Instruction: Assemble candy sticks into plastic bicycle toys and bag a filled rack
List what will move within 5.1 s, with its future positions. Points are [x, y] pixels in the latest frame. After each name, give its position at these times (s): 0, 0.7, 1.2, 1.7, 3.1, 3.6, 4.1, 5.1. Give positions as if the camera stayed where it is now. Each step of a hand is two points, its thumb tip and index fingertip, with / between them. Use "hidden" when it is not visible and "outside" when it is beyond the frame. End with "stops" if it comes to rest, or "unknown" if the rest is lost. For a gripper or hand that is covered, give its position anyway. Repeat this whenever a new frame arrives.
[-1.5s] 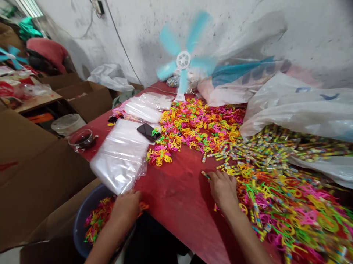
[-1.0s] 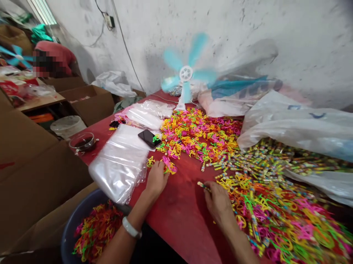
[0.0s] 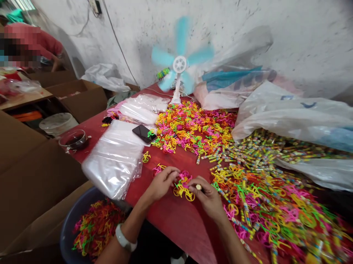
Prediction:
wrapped candy stick: [199, 188] [211, 177] [187, 183] [188, 180] [201, 184] [207, 191] [199, 202] [198, 199]
green toy bicycle with yellow wheels: [183, 188] [184, 180] [178, 184] [180, 180] [185, 179] [188, 175] [193, 186] [187, 192]
orange toy bicycle with yellow and pink wheels: hidden [197, 184] hidden hidden [203, 222] stops
left hand: [179, 176]/[182, 177] [172, 172]/[171, 174] [174, 173]/[172, 177] [175, 177]/[176, 178] [150, 189]/[153, 189] [187, 179]/[188, 179] [190, 187]/[189, 186] [188, 189]/[188, 194]
right hand: [189, 187]/[188, 188] [202, 173]/[200, 172] [179, 182]/[177, 178] [184, 177]/[181, 175] [194, 180]/[192, 178] [195, 182]/[195, 184] [187, 199]/[188, 202] [198, 201]/[192, 195]

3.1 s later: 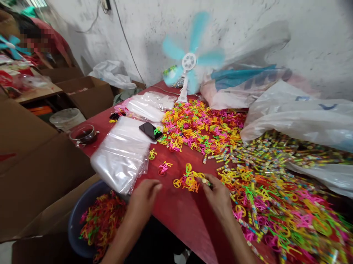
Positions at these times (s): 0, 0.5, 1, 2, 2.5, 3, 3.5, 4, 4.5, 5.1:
wrapped candy stick: [207, 183] [214, 189] [205, 200] [204, 198] [203, 199] [199, 209] hidden hidden hidden hidden
green toy bicycle with yellow wheels: [191, 177] [194, 174] [199, 185] [193, 190] [192, 191] [193, 194] hidden hidden hidden hidden
orange toy bicycle with yellow and red wheels: hidden hidden hidden [182, 182] [182, 182] [182, 182] [183, 173] [179, 181] [184, 187] [186, 192]
pink toy bicycle: hidden hidden hidden [190, 178] [190, 178] [190, 178] [188, 170] [185, 175] [195, 181] [196, 185]
wrapped candy stick: hidden hidden hidden [206, 158] [206, 158] [206, 158] [206, 158] [195, 167] [205, 181] [206, 184]
left hand: [157, 186]/[159, 186] [194, 177]/[194, 177] [197, 185]/[195, 184] [194, 187]/[194, 192] [191, 188]/[190, 193] [189, 194]/[190, 198] [182, 180]/[186, 172] [185, 184]/[184, 178] [188, 193]/[186, 177] [192, 199]/[188, 189]
right hand: [200, 179]/[198, 177] [202, 180]/[201, 182] [194, 197]/[194, 200] [204, 200]/[198, 193] [201, 201]/[196, 193] [199, 213]/[193, 206] [230, 174]/[219, 164] [194, 169]/[191, 170] [200, 180]/[199, 186] [201, 185]/[198, 187]

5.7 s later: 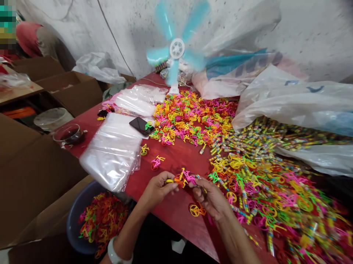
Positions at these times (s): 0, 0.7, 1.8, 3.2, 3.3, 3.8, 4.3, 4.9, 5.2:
orange toy bicycle with yellow and red wheels: [177, 180] [180, 186] [177, 183] [190, 183] [191, 183] [190, 185] [185, 186] [181, 181] [183, 188]
wrapped candy stick: [201, 185] [187, 169] [187, 173] [205, 187] [206, 186] [204, 195] [191, 194] [190, 190] [190, 187]
left hand: [179, 184]/[176, 184] [182, 188]/[180, 190] [180, 184]/[178, 186] [188, 188]/[188, 180] [188, 189]/[188, 182] [189, 190]/[187, 180] [183, 189]/[186, 183] [179, 183]/[181, 179] [180, 191]/[187, 185]
right hand: [192, 179]/[191, 180] [182, 173]/[175, 169] [182, 174]/[186, 180] [193, 183]/[191, 181] [194, 183]/[191, 181] [197, 190]/[189, 182] [202, 192]/[187, 182] [191, 186]/[182, 182] [193, 192]/[185, 192]

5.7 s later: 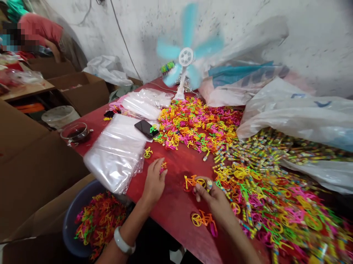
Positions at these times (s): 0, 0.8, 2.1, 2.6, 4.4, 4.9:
orange toy bicycle with yellow and red wheels: [195, 183] [186, 192] [184, 189] [188, 191] hidden hidden
wrapped candy stick: [209, 185] [194, 201] [192, 195] [195, 196] hidden hidden
pink toy bicycle with yellow handlebar: [163, 166] [162, 165] [162, 165] [162, 165] [167, 170] [176, 184]
wrapped candy stick: [206, 156] [206, 156] [206, 156] [206, 156] [199, 158] [193, 180]
left hand: [165, 170]/[165, 161] [185, 192]/[184, 195] [183, 192]/[183, 196] [187, 192]/[186, 195] [169, 170]/[169, 170] [180, 180]/[177, 182]
right hand: [196, 183]/[193, 182] [193, 202]/[190, 202] [190, 194]/[187, 198] [195, 191]/[191, 194] [200, 165]/[193, 161] [194, 179]/[189, 179]

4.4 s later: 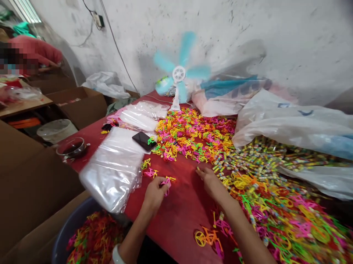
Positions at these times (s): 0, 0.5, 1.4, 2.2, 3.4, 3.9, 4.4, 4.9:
pink toy bicycle with yellow handlebar: [167, 184] [177, 200] [181, 202] hidden hidden hidden hidden hidden
wrapped candy stick: [199, 169] [193, 193] [188, 207] hidden hidden hidden hidden hidden
green toy bicycle with pink and yellow wheels: hidden hidden hidden hidden hidden [169, 202] [159, 187] [160, 202]
green toy bicycle with yellow wheels: hidden hidden hidden hidden [160, 179] [156, 194] [144, 195] [144, 195]
pink and yellow toy bicycle: hidden hidden hidden hidden hidden hidden [180, 182] [170, 180]
left hand: [169, 184]/[169, 184] [180, 195]/[178, 197] [179, 197]/[181, 202] [160, 174]/[155, 163] unknown
right hand: [200, 176]/[193, 172] [195, 192]/[190, 192] [187, 206]/[187, 214] unknown

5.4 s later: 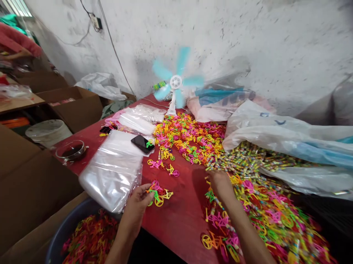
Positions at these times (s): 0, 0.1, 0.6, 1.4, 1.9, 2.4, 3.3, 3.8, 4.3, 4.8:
green toy bicycle with pink and yellow wheels: [156, 194] [162, 194] [174, 212] [173, 206] [174, 204] [181, 207] [178, 207] [185, 215] hidden hidden
green toy bicycle with yellow wheels: [149, 192] [149, 192] [149, 192] [149, 192] [149, 192] [149, 192] [149, 192] [149, 192] [148, 194] [174, 205]
wrapped candy stick: hidden hidden [206, 166] [198, 171] [189, 171] [192, 210] [188, 215] [193, 229] [249, 214] hidden
left hand: [155, 191]/[153, 185] [162, 195]/[159, 186] [175, 208]/[172, 207] [174, 206]/[171, 201] [175, 204]/[172, 202] [182, 204]/[180, 208] [178, 204]/[176, 209] [185, 212]/[182, 218] [153, 200]/[150, 191] [164, 200]/[163, 200]
right hand: [207, 175]/[203, 175] [211, 175]/[210, 176] [214, 173]/[211, 170] [201, 173]/[199, 171] [191, 174]/[191, 174] [187, 211]/[182, 206] [185, 216]/[181, 215] [190, 230]/[184, 225] [236, 208]/[237, 196] [176, 209]/[174, 208]

